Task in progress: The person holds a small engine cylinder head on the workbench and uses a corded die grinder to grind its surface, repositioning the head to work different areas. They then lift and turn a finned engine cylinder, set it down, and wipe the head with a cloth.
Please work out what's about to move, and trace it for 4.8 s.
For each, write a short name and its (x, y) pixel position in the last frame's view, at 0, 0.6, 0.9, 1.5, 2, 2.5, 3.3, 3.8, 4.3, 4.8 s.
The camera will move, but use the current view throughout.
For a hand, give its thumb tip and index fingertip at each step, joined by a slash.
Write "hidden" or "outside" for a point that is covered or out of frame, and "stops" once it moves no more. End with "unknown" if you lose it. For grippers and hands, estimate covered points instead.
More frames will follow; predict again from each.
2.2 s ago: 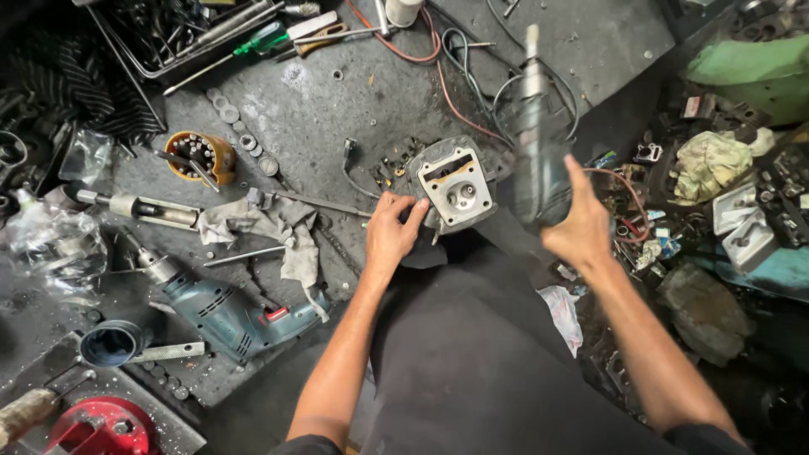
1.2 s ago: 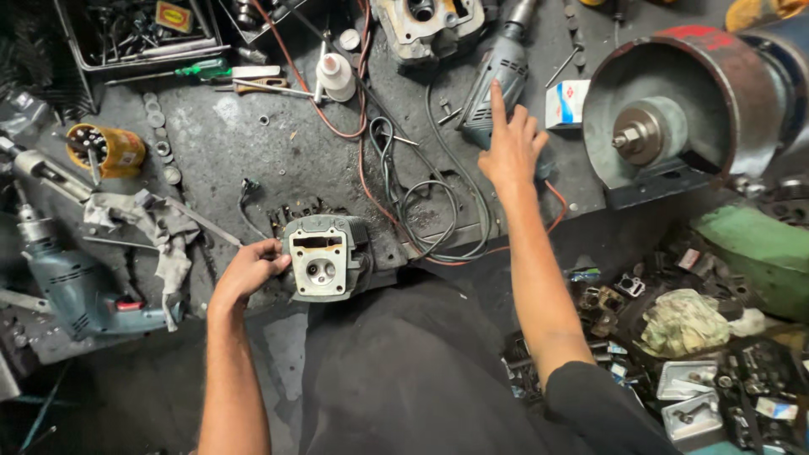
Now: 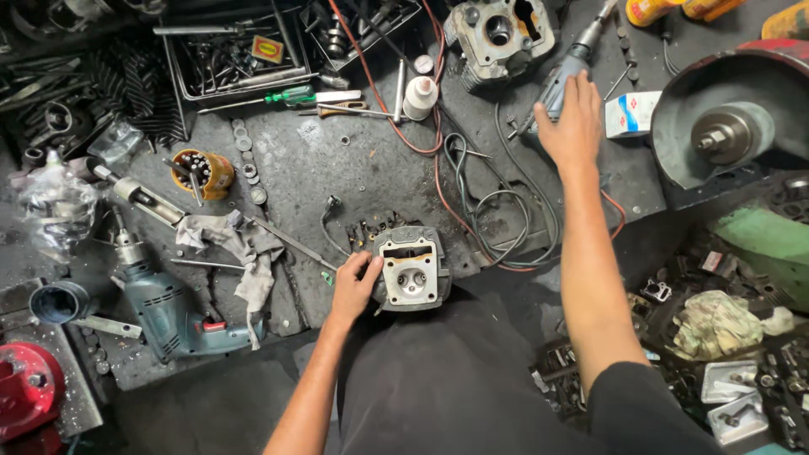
finned metal cylinder head: (410, 269) (416, 269) (420, 269) (403, 275) (388, 301) (406, 324) (390, 228) (390, 204) (404, 261) (427, 274)
grey die grinder with orange cord: (561, 88) (559, 101) (544, 145) stops
left hand: (379, 261)/(373, 263) (382, 262)/(378, 262) (387, 260)/(385, 265) (354, 256)/(374, 254) (393, 278)/(423, 264) (408, 301)/(436, 291) (346, 233)/(347, 247) (354, 208)/(365, 204) (364, 198)/(351, 170) (412, 234)/(381, 181)
right hand: (537, 107)/(574, 72) (546, 119)/(571, 86) (465, 287)/(464, 251) (428, 333)/(431, 277) (395, 315)/(378, 279) (403, 341)/(395, 313) (442, 223)/(420, 184) (413, 167)/(394, 171) (419, 221)/(391, 250) (433, 221)/(391, 267)

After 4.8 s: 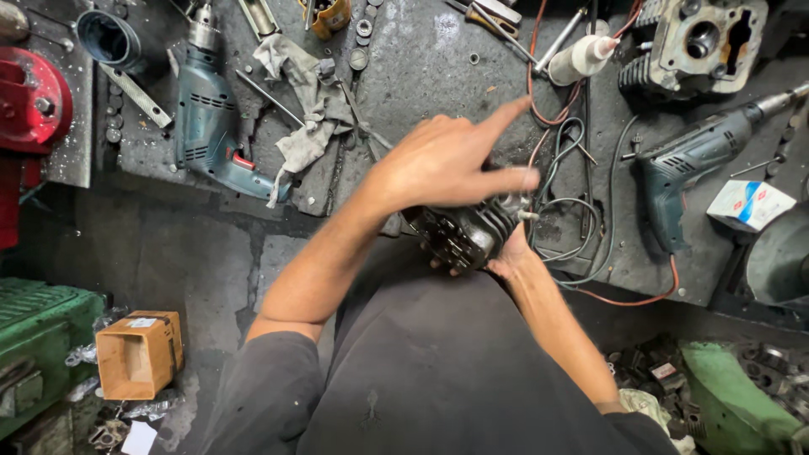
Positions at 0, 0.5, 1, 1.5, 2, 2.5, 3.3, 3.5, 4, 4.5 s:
finned metal cylinder head: (470, 230) (463, 271) (443, 303) (434, 318) (442, 316) (431, 304) (438, 295) (436, 301) (428, 301) (456, 166)
left hand: (518, 174)/(513, 104) (478, 224)/(481, 207) (451, 253)/(455, 237) (417, 302)/(428, 266) (429, 320)/(444, 282) (421, 287)/(429, 258) (425, 276)/(433, 251) (422, 266)/(427, 245) (429, 250)/(426, 245) (427, 186)/(433, 153)
right hand: (511, 183)/(438, 204) (490, 240)/(434, 262) (470, 281)/(422, 308) (467, 293)/(440, 301) (468, 296)/(442, 295) (474, 280)/(436, 287) (479, 276)/(441, 287) (477, 278)/(444, 304) (474, 286)/(439, 321) (504, 161)/(481, 157)

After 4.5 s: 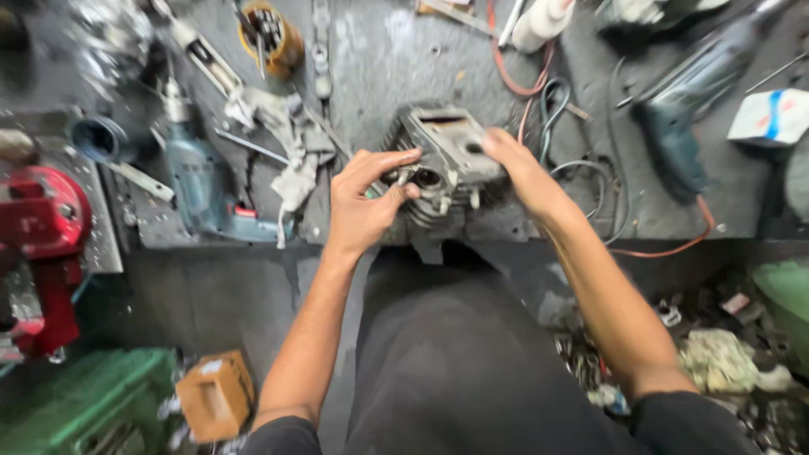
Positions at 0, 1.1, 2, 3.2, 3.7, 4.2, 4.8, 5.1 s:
finned metal cylinder head: (442, 162) (427, 74) (411, 71) stops
grey die grinder with orange cord: (689, 101) (698, 71) (535, 255) (457, 240) (460, 235) (450, 235) (442, 238) (467, 272)
left hand: (417, 191)/(413, 157) (443, 35)/outside (429, 5)/(417, 0) (441, 2)/(419, 2) outside unknown
right hand: (491, 142)/(470, 143) (609, 107)/(712, 75) (543, 312)/(524, 268) (445, 294)/(441, 255) (448, 288)/(444, 249) (438, 287)/(431, 246) (429, 285)/(421, 240) (452, 317)/(443, 274)

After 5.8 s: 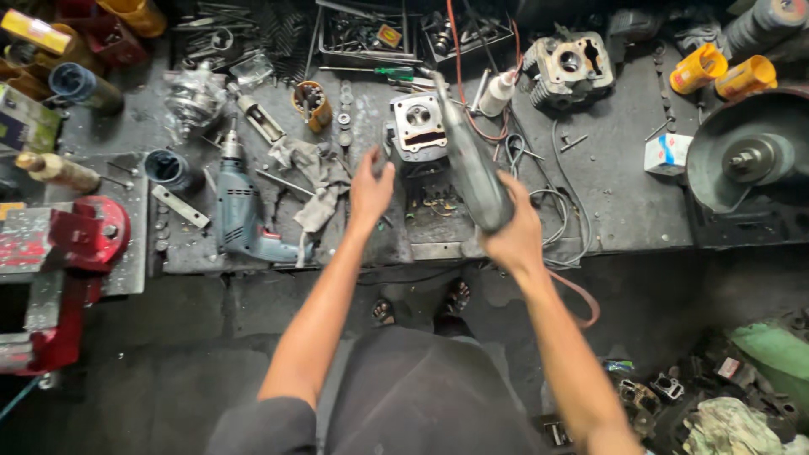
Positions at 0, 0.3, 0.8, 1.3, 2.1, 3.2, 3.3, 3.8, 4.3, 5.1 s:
finned metal cylinder head: (417, 129) (417, 129) (417, 129) (417, 129) (423, 143) (394, 212) (397, 218) (418, 222) (415, 243) (401, 189)
grey die grinder with orange cord: (477, 174) (425, 118) (469, 180) (605, 171) (599, 168) stops
left hand: (392, 161)/(377, 143) (369, 238)/(364, 224) (358, 225)/(354, 214) (376, 180)/(363, 167) (438, 182)/(433, 109) (420, 277)/(392, 246) (422, 280)/(397, 250) (435, 276)/(415, 251) (424, 296)/(410, 275) (423, 244)/(391, 207)
right hand: (483, 228)/(504, 178) (451, 163)/(444, 113) (493, 238)/(486, 188) (586, 228)/(608, 184) (563, 183)/(582, 154) (411, 252)/(417, 232) (417, 258)/(426, 238) (443, 261)/(456, 236) (433, 283)/(448, 258) (447, 233)/(459, 217)

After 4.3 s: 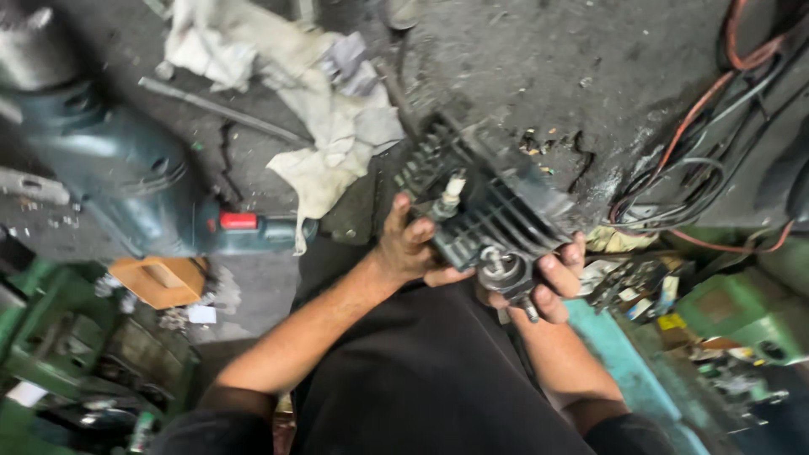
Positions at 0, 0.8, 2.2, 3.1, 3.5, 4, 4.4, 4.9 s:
finned metal cylinder head: (487, 205) (517, 155) (636, 90) (623, 74) (623, 104) (598, 61) (605, 41) (601, 62)
left hand: (469, 250)/(472, 266) (503, 219)/(495, 215) (496, 159)/(491, 156) (545, 140)/outside (476, 44)/outside (530, 112)/(490, 10) (508, 109)/outside (514, 115)/outside
right hand: (501, 285)/(545, 288) (552, 224)/(593, 234) (547, 202)/(542, 177) (637, 104)/(701, 29) (559, 174)/(588, 101) (600, 118)/(619, 95) (587, 103)/(597, 92) (616, 105)/(604, 108)

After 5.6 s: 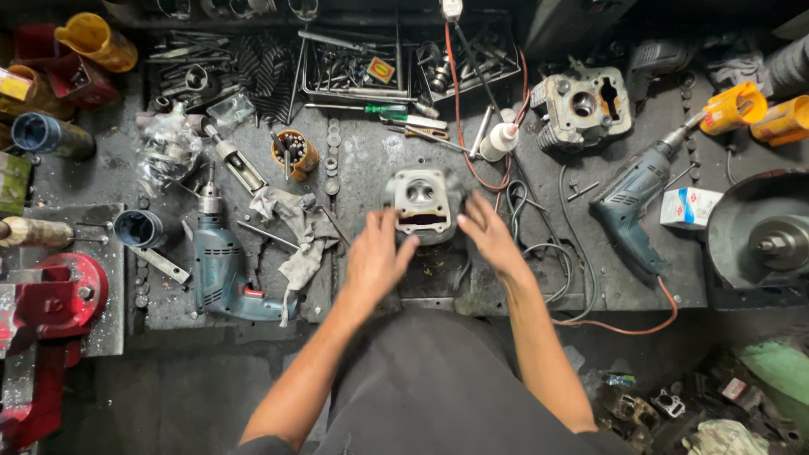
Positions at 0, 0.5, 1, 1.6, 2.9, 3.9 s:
finned metal cylinder head: (422, 206) (426, 242) (425, 243) (432, 267) (436, 267) (414, 291)
dirty grey cloth: (298, 230) (298, 230) (298, 230) (298, 230) (298, 230) (324, 323)
left hand: (415, 237)/(397, 208) (405, 267)/(376, 224) (416, 279)/(378, 224) (417, 302)/(392, 242) (320, 224)/(286, 227) (335, 334)/(349, 301)
right hand: (460, 221)/(468, 200) (469, 222)/(466, 210) (461, 232)/(457, 230) (470, 262)/(465, 264) (469, 255)/(475, 249) (406, 336)/(412, 322)

